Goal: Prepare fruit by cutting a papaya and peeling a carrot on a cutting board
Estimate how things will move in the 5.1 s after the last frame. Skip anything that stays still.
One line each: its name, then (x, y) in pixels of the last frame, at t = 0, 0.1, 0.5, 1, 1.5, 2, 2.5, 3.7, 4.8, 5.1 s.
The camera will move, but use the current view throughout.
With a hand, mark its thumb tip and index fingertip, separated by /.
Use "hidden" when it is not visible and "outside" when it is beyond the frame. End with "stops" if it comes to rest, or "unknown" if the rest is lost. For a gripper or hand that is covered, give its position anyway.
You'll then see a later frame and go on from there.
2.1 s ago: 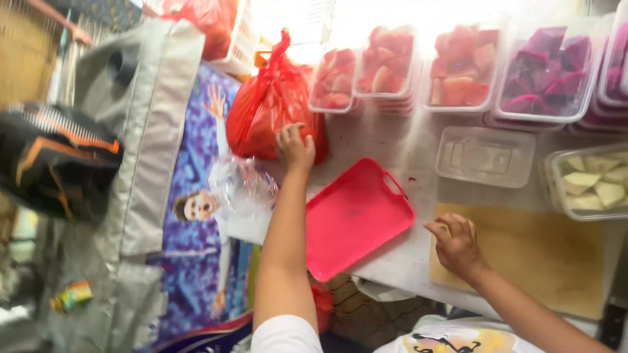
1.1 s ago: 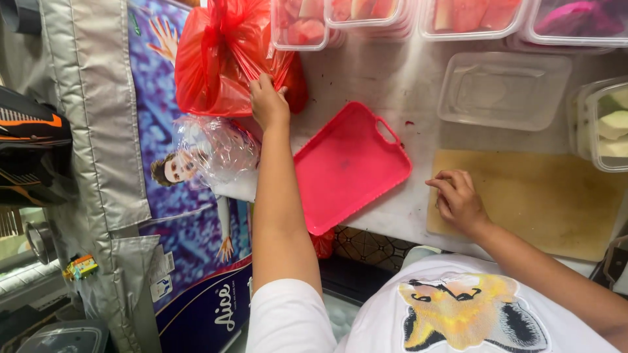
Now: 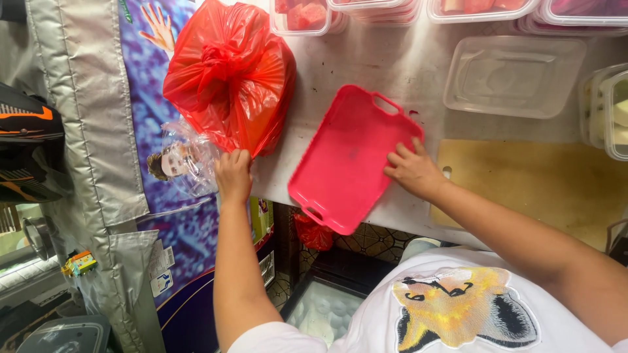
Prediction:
red plastic bag: (231, 76) (231, 76) (235, 71) (236, 77) (249, 86) (245, 86) (250, 89) (252, 85) (245, 93) (243, 116)
pink plastic tray: (355, 159) (365, 162) (374, 166) (367, 169) stops
left hand: (255, 160)/(246, 163) (265, 158)/(250, 164) (254, 82)/(247, 80) (299, 151)/(295, 156) (264, 153)/(260, 159) (281, 157)/(265, 129) (294, 163)/(260, 132) (286, 96)/(288, 92) (264, 87)/(247, 72) (267, 84)/(251, 80)
right hand: (393, 168)/(391, 171) (401, 155)/(402, 159) (409, 145)/(407, 148) (278, 122)/(263, 123) (294, 128)/(308, 111) (290, 119)/(291, 113) (320, 100)/(316, 93) (292, 83)/(284, 78) (284, 95)/(278, 98) (286, 104)/(286, 101)

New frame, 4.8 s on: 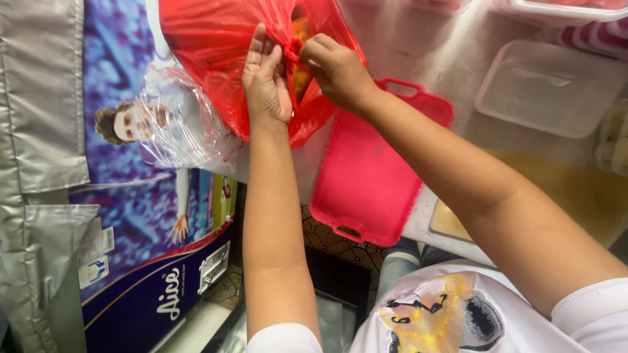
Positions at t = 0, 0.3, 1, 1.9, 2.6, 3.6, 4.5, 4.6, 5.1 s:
red plastic bag: (257, 49) (247, 79) (252, 88) (251, 87) (246, 88) (249, 80) (233, 88) (258, 93) (257, 72)
left hand: (280, 49)/(261, 25) (284, 45)/(263, 37) (306, 61)/(302, 60) (298, 84)/(300, 84) (301, 70)/(293, 67) (269, 80)/(268, 71) (281, 113)/(275, 112) (281, 133)/(270, 131) (269, 110)/(256, 103)
right hand: (312, 61)/(306, 63) (309, 73)/(311, 69) (309, 61)/(308, 56) (309, 69)/(307, 78) (312, 52)/(316, 59) (315, 53)/(315, 62) (294, 95)/(303, 102) (336, 97)/(337, 101) (295, 43)/(285, 32)

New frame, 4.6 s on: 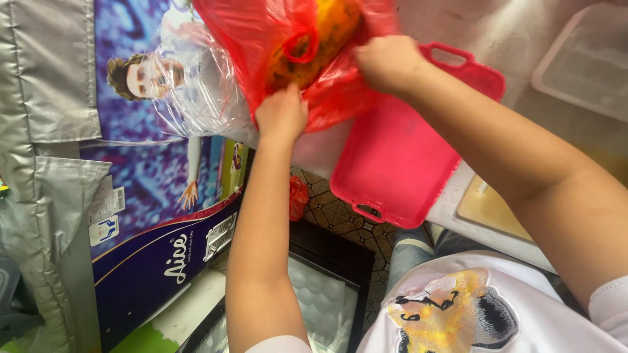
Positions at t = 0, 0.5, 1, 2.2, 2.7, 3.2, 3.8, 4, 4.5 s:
red plastic bag: (285, 54) (287, 29) (287, 26) (304, 36) stops
yellow-green papaya: (312, 41) (312, 41) (319, 54) (489, 195) (586, 210) (568, 187) (611, 222) (606, 210) (611, 204)
left hand: (306, 100)/(294, 98) (296, 73)/(282, 64) (268, 89)/(265, 90) (436, 202)/(400, 166) (554, 214)/(510, 161) (472, 165)/(458, 158) (536, 186)/(537, 165) (568, 232)/(602, 168) (563, 244)/(555, 182)
right hand: (370, 64)/(370, 70) outside outside (586, 198)/(599, 180) outside (607, 271)/outside (619, 300)/outside outside (597, 303)/(609, 297)

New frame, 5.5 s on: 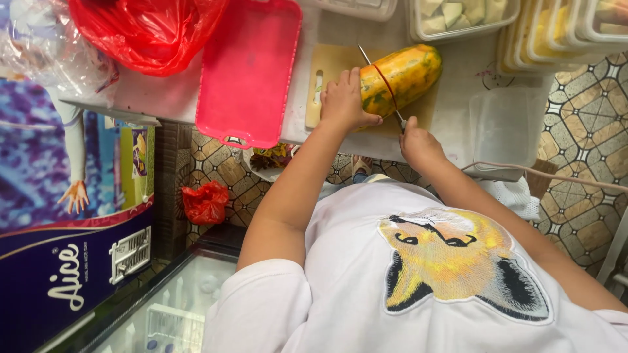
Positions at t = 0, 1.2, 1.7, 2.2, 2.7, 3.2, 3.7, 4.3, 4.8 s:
yellow-green papaya: (394, 80) (409, 76) (409, 76) (409, 76) (409, 76) (417, 69) (413, 97) (414, 101) (418, 100)
green-streaked papaya half: hidden (358, 101) (340, 126) (356, 94) (351, 92) (334, 92) stops
black-handled kitchen knife: (387, 93) (401, 113) (411, 113) (441, 114) (484, 109) (492, 119) (500, 118) (492, 111) (451, 116)
left hand: (379, 123)/(356, 69) (360, 132)/(339, 79) (360, 114)/(327, 122) (369, 64)/(346, 76) (357, 112)/(348, 67) (416, 105)/(402, 44) (407, 132)/(403, 70) (402, 132)/(407, 75) (404, 131)/(410, 75)
right hand: (402, 136)/(413, 125) (411, 146)/(420, 146) (410, 145)/(419, 146) (414, 155)/(421, 154) (444, 149)/(450, 148) (449, 155)/(456, 155) (456, 172)/(463, 171) (461, 167)/(473, 172) (433, 148)/(441, 150)

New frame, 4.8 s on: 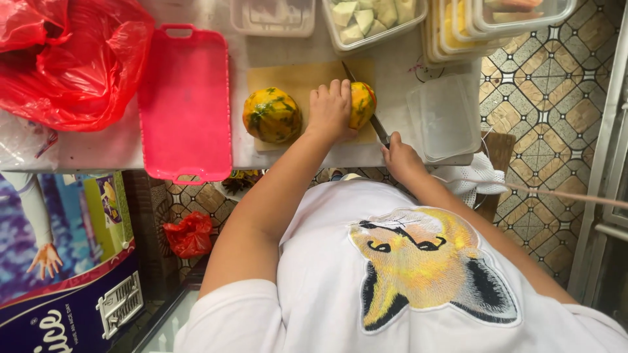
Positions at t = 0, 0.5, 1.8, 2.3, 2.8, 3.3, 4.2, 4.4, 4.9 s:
yellow-green papaya: (355, 105) (334, 97) (334, 97) (334, 97) (341, 93) (347, 90) (359, 78) (361, 77) (347, 96)
round papaya end slice: hidden hidden (163, 238) (239, 185) hidden hidden hidden hidden hidden
black-handled kitchen knife: (376, 123) (384, 126) (394, 111) (392, 104) (407, 114) (412, 123) (393, 78) (397, 78) (384, 81)
left hand: (352, 135)/(345, 81) (390, 109)/(383, 95) (150, 248)/(147, 239) (233, 200)/(239, 212) (368, 119)/(369, 65) (365, 99)/(342, 48) (374, 82)/(342, 63) (366, 104)/(340, 59) (353, 125)/(319, 95)
right hand: (385, 146)/(393, 146) (391, 149)/(404, 147) (400, 137)/(412, 141) (399, 139)/(407, 143) (406, 151)/(413, 157) (409, 166)/(416, 166) (383, 103)/(387, 96) (389, 104)/(387, 90) (399, 120)/(408, 116)

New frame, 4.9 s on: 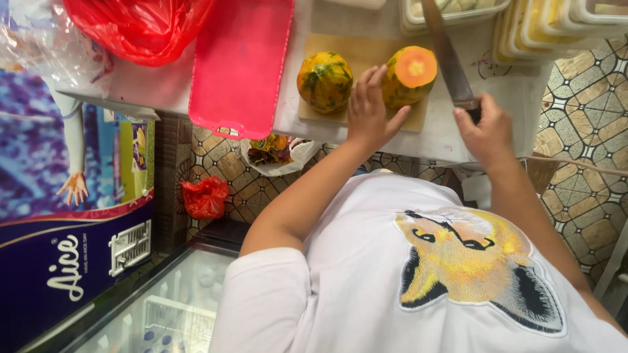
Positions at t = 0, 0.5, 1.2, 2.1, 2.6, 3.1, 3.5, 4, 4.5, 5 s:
yellow-green papaya: (409, 76) (417, 68) (412, 73) (405, 88) (405, 80) (397, 85) (401, 84) (403, 82) (403, 82) (412, 79)
black-handled kitchen knife: (451, 67) (451, 75) (439, 89) (419, 113) (473, 155) (445, 104) (454, 97) (421, 94) (415, 98) (414, 124)
left hand: (408, 106)/(383, 68) (435, 91)/(403, 43) (405, 102)/(408, 40) (382, 101)/(433, 73) (422, 104)/(405, 54) (405, 117)/(365, 65) (416, 111)/(380, 58) (414, 110)/(385, 63) (413, 111)/(384, 60) (438, 102)/(413, 40)
right hand: (457, 111)/(466, 108) (473, 111)/(490, 113) (462, 122)/(482, 127) (427, 130)/(439, 128) (481, 194)/(480, 193) (463, 146)/(466, 129) (467, 146)/(477, 134) (444, 142)/(454, 138) (435, 143)/(445, 146) (423, 143)/(426, 144)

